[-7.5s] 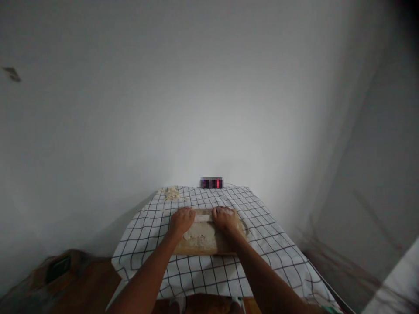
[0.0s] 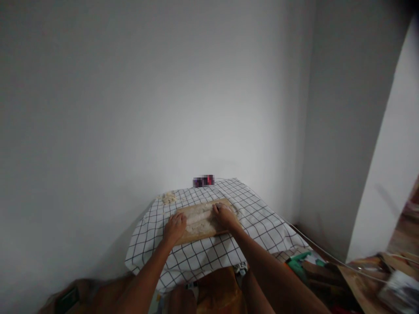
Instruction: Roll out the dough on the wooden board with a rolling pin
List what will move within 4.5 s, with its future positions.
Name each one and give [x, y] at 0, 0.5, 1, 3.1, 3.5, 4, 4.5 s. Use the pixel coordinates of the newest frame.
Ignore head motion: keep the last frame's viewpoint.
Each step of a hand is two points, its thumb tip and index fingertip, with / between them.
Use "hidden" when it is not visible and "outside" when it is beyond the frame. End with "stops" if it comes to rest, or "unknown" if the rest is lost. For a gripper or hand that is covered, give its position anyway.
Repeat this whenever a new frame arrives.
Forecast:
wooden rolling pin: [199, 217] [199, 216] [199, 216] [200, 220] [201, 219] [205, 214] [204, 210]
right hand: [214, 205]/[213, 210] [214, 204]/[213, 209] [214, 205]/[213, 210] [212, 210]/[210, 212] [211, 210]/[211, 210] [210, 203]/[211, 206] [205, 198]/[207, 200]

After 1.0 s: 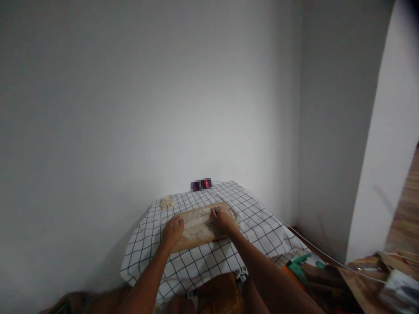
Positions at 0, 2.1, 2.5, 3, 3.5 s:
wooden rolling pin: [197, 222] [199, 225] [199, 225] [203, 219] [202, 214]
left hand: [180, 225]/[184, 221] [185, 223]/[188, 221] [188, 220]/[189, 223] [192, 214]/[193, 216] [196, 204]/[194, 208]
right hand: [212, 209]/[211, 214] [211, 215]/[209, 217] [210, 214]/[209, 215] [209, 208]/[209, 210] [203, 202]/[206, 204]

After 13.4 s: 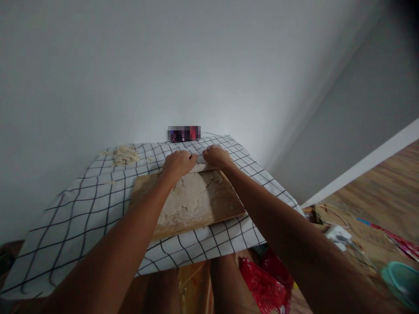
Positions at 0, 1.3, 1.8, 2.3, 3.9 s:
wooden rolling pin: [200, 167] [199, 169] [201, 176] [202, 194] [198, 170]
left hand: [195, 154]/[189, 163] [198, 161]/[197, 166] [201, 171]/[199, 169] [203, 199]/[203, 174] [189, 170]/[188, 165]

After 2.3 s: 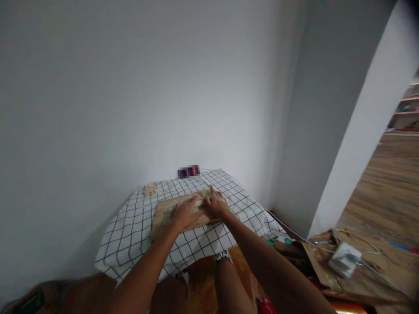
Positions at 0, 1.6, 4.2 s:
wooden rolling pin: [202, 209] [199, 194] [201, 200]
left hand: [201, 212]/[202, 196] [193, 194]/[193, 192] [192, 204]/[193, 199]
right hand: [205, 201]/[204, 196] [207, 191]/[205, 191] [215, 195]/[215, 199]

